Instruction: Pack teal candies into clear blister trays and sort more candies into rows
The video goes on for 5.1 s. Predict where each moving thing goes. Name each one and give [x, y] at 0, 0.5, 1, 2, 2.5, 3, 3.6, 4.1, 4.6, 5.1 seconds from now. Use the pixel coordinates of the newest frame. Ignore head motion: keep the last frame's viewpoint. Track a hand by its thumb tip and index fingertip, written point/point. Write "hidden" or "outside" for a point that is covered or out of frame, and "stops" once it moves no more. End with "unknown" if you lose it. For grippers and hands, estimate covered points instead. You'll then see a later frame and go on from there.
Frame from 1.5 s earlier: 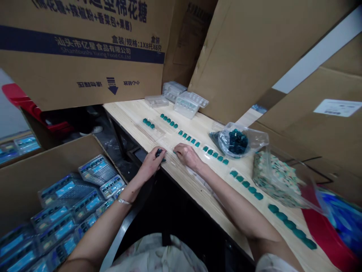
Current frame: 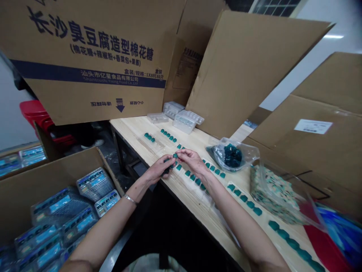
handful of teal candies: [167, 165] [165, 167] [163, 168] [155, 168] [157, 164] [162, 163] [167, 159] [171, 162] [160, 160] [170, 160]
teal candy: hidden hidden hidden hidden hidden hidden hidden hidden [198, 145] [180, 155]
left hand: [176, 159]/[176, 161] [172, 159]/[173, 160] [171, 159]/[170, 160] [160, 160]/[162, 160] [158, 153]/[162, 156] [163, 150]/[168, 155] [164, 147]/[167, 154] [171, 148]/[174, 154] [162, 149]/[167, 148] [179, 154]/[178, 154]
right hand: [178, 154]/[177, 153] [176, 156]/[174, 155] [175, 157]/[171, 157] [169, 159]/[169, 163] [165, 158]/[163, 156] [166, 160]/[165, 156] [181, 149]/[180, 151] [177, 158]/[174, 157] [197, 146]/[195, 146] [183, 155]/[181, 157]

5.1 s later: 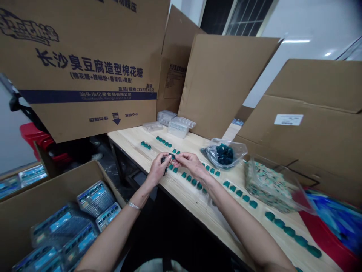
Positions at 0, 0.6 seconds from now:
right hand: [175, 157]/[174, 159] [179, 163]/[177, 162]

